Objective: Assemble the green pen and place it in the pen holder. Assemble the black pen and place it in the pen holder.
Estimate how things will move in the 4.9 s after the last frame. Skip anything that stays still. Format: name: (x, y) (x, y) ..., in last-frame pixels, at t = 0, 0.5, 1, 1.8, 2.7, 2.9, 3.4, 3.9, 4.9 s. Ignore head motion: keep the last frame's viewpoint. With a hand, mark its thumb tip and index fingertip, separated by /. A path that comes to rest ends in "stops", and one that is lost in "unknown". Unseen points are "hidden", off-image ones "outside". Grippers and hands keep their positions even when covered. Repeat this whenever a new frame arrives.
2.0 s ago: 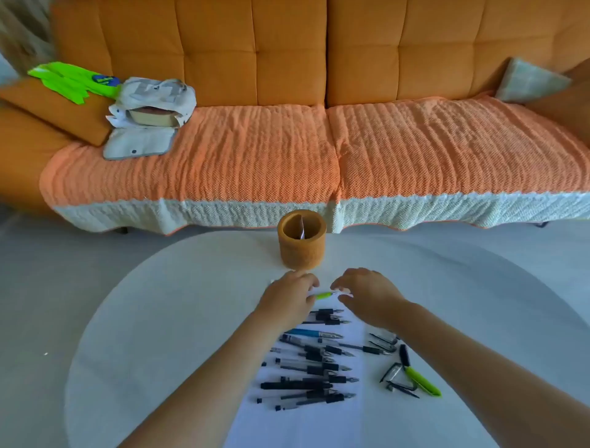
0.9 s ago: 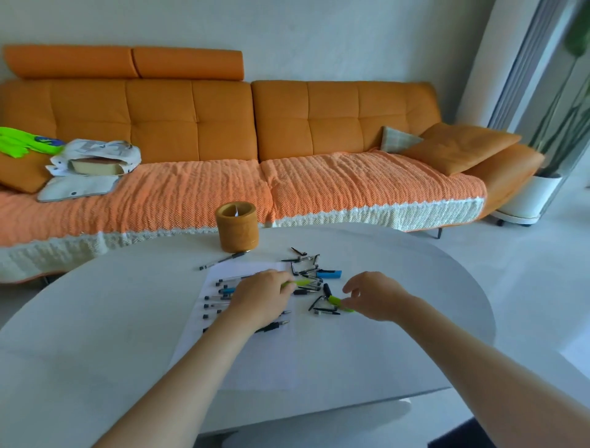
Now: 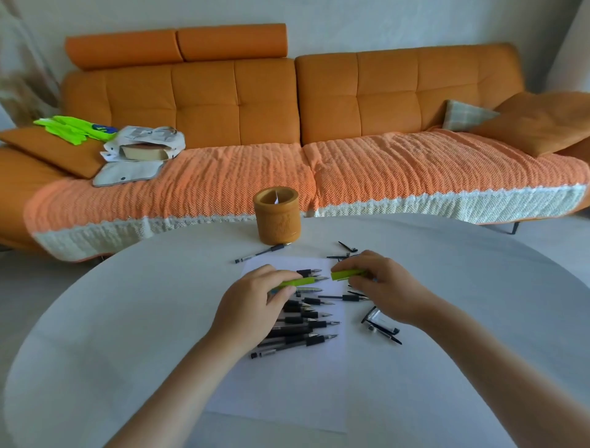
green pen body: (297, 282) (299, 280) (299, 277) (303, 285) (289, 234) (289, 192) (291, 186) (276, 196) (276, 196)
green pen cap: (347, 274) (336, 278) (343, 269) (330, 284) (306, 215) (309, 166) (291, 174) (271, 182) (271, 182)
black gel pen: (263, 252) (263, 252) (263, 252) (263, 252) (263, 252) (263, 252) (263, 252) (263, 252) (282, 248)
left hand: (291, 285)/(301, 274) (292, 283)/(302, 272) (290, 282)/(299, 269) (296, 289)/(306, 282) (284, 244)/(288, 235) (278, 204)/(286, 196) (270, 208)/(271, 197) (252, 233)/(253, 232) (286, 247)/(290, 241)
right hand: (352, 277)/(333, 271) (339, 280)/(319, 273) (342, 271)/(328, 267) (320, 286)/(315, 282) (293, 221)/(289, 221) (301, 172)/(298, 167) (287, 180)/(290, 164) (303, 223)/(296, 220) (340, 229)/(332, 225)

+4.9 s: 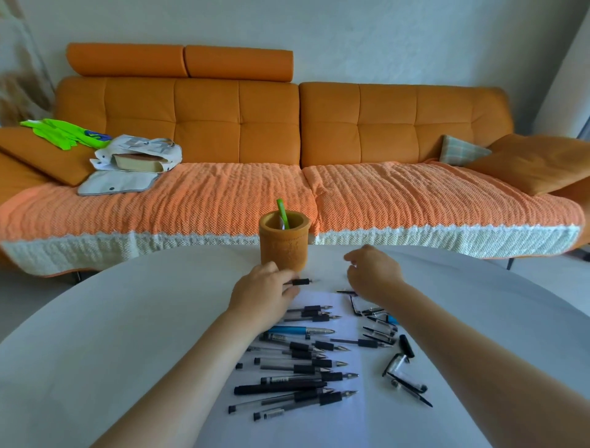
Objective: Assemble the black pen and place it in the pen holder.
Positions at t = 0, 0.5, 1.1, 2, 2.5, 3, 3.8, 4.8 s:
black gel pen: (293, 282) (300, 297) (304, 327) (312, 302) (309, 193) (296, 214) (287, 226) (287, 226)
clear and black pen cap: hidden (351, 276) (355, 325) (352, 291) (328, 168) (295, 203) (282, 218) (282, 218)
black gel pen: (304, 309) (304, 309) (304, 309) (304, 309) (304, 309) (304, 309) (320, 308) (310, 320)
clear and black pen cap: (369, 293) (369, 293) (369, 293) (369, 293) (369, 293) (371, 293) (373, 294) (349, 316)
left hand: (296, 281)/(300, 273) (301, 294)/(304, 285) (306, 328)/(310, 317) (319, 303)/(328, 301) (277, 235)/(274, 216) (277, 240)/(276, 219) (318, 289)/(325, 283) (312, 321)/(320, 317)
right hand: (355, 262)/(345, 256) (353, 272)/(350, 270) (349, 322)/(342, 318) (332, 294)/(326, 304) (321, 178)/(317, 177) (292, 218)/(294, 222) (372, 286)/(361, 281) (353, 310)/(342, 309)

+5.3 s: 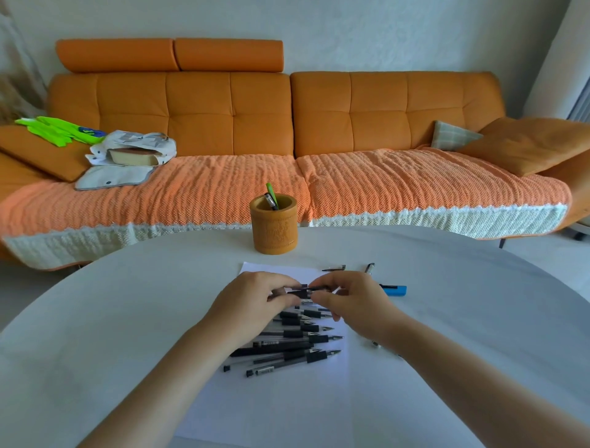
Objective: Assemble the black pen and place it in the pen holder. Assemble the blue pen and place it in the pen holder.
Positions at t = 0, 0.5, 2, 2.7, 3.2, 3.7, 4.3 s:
black gel pen: (289, 292) (286, 274) (282, 192) (284, 197) stops
clear and black pen cap: (319, 289) (323, 263) (280, 180) stops
blue pen body: (293, 304) (293, 304) (293, 304) (304, 302) (297, 304) (296, 280) (291, 287)
blue pen cap: (394, 290) (394, 290) (394, 290) (394, 290) (379, 298) (351, 281) (353, 316)
left hand: (299, 295)/(304, 288) (302, 273)/(311, 275) (281, 195)/(266, 166) (304, 286)/(306, 286) (298, 298)/(301, 296) (306, 279)/(310, 276) (309, 285)/(303, 286)
right hand: (315, 290)/(308, 289) (301, 270)/(301, 277) (289, 195)/(286, 186) (390, 281)/(374, 279) (389, 289)/(375, 288) (359, 269)/(345, 260) (325, 280)/(322, 278)

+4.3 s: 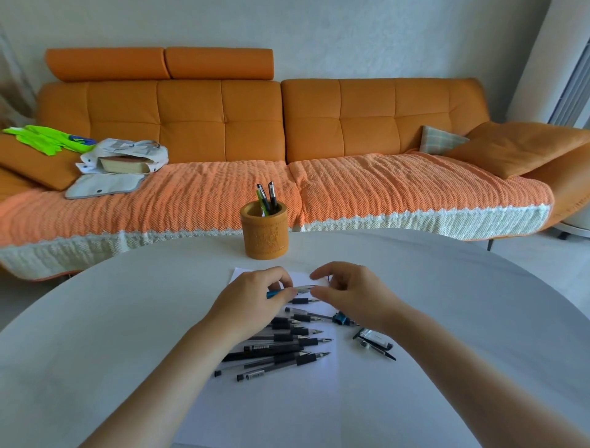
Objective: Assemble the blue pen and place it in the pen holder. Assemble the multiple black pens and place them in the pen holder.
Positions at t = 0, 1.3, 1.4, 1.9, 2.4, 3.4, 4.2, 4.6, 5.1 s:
blue pen body: (282, 292) (294, 284) (291, 282) (285, 271) (275, 242) (271, 203) stops
blue pen cap: (341, 319) (320, 273) (320, 269) (308, 257) (292, 226) (271, 190) stops
clear and black pen cap: (323, 273) (323, 273) (323, 273) (323, 273) (323, 273) (323, 273) (321, 274) (326, 280) (331, 284)
left hand: (297, 289)/(292, 291) (295, 290)/(303, 288) (294, 288)/(302, 282) (285, 275)/(297, 265) (277, 247)/(264, 238) (269, 212)/(267, 191) (289, 287)/(294, 288) (291, 292)/(291, 295) (293, 292)/(296, 292)
right hand: (314, 284)/(311, 282) (318, 273)/(318, 265) (314, 269)/(314, 263) (303, 258)/(300, 253) (277, 240)/(277, 238) (269, 207)/(280, 198) (322, 266)/(322, 268) (332, 274)/(325, 271) (330, 281)/(323, 280)

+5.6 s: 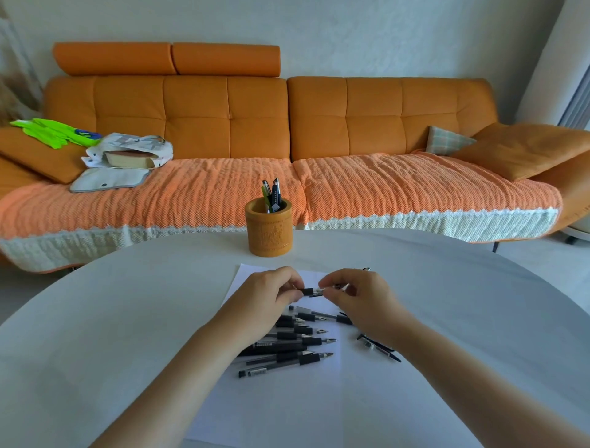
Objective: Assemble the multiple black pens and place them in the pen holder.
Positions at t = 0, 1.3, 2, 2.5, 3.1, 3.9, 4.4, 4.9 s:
black gel pen: (305, 292) (297, 290) (299, 178) (282, 196) (287, 199) stops
clear and black pen cap: (329, 290) (318, 281) (311, 156) (285, 182) (292, 184) stops
black gel pen: (293, 300) (293, 300) (293, 300) (293, 300) (307, 293) (311, 278) (302, 281) (304, 285)
clear and black pen cap: hidden (361, 272) (361, 272) hidden hidden (367, 271) (344, 275) (331, 281)
left hand: (301, 290)/(303, 289) (301, 296)/(306, 290) (258, 221)/(255, 206) (269, 237)/(258, 208) (300, 285)/(307, 277) (310, 274)/(327, 268) (303, 282)/(316, 279) (312, 288)/(313, 297)
right hand: (327, 286)/(321, 287) (306, 287)/(307, 282) (299, 176)/(293, 175) (276, 202)/(283, 208) (347, 264)/(334, 266) (372, 269)/(364, 264) (345, 276)/(334, 272) (332, 281)/(326, 278)

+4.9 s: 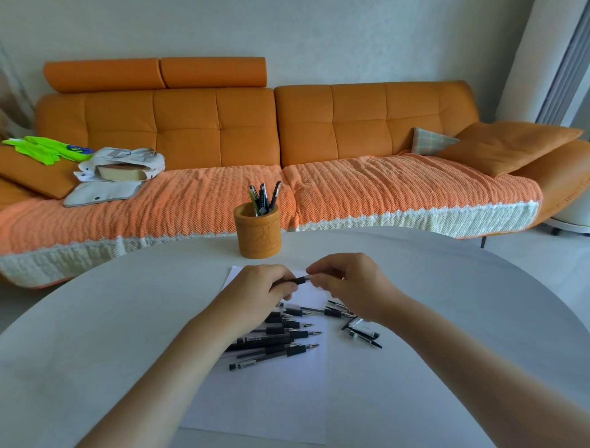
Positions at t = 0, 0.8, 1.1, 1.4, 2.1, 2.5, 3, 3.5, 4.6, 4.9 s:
black gel pen: (290, 282) (286, 276) (287, 276) (282, 265) (254, 202) (250, 208) stops
clear and black pen cap: (314, 276) (307, 270) (304, 264) (304, 251) (255, 181) (248, 195) stops
black gel pen: (315, 310) (315, 310) (315, 310) (315, 310) (315, 310) (315, 310) (315, 310) (317, 316) (271, 277) (274, 282)
clear and black pen cap: (324, 281) (324, 281) (324, 281) (324, 281) (324, 281) (324, 281) (324, 281) (324, 290) (311, 267) (304, 275)
left hand: (295, 283)/(297, 291) (279, 279)/(286, 283) (282, 281)/(290, 274) (278, 265)/(283, 264) (244, 230)/(235, 210) (248, 236)/(240, 219) (302, 291)/(311, 289) (305, 309)/(309, 307) (267, 275)/(271, 280) (268, 280)/(272, 285)
right hand: (314, 275)/(308, 273) (303, 271)/(297, 271) (296, 275)/(295, 262) (288, 261)/(278, 260) (249, 190)/(251, 187) (253, 209)/(249, 199) (337, 273)/(320, 271) (326, 285)/(315, 283) (309, 266)/(310, 262) (298, 277)/(302, 274)

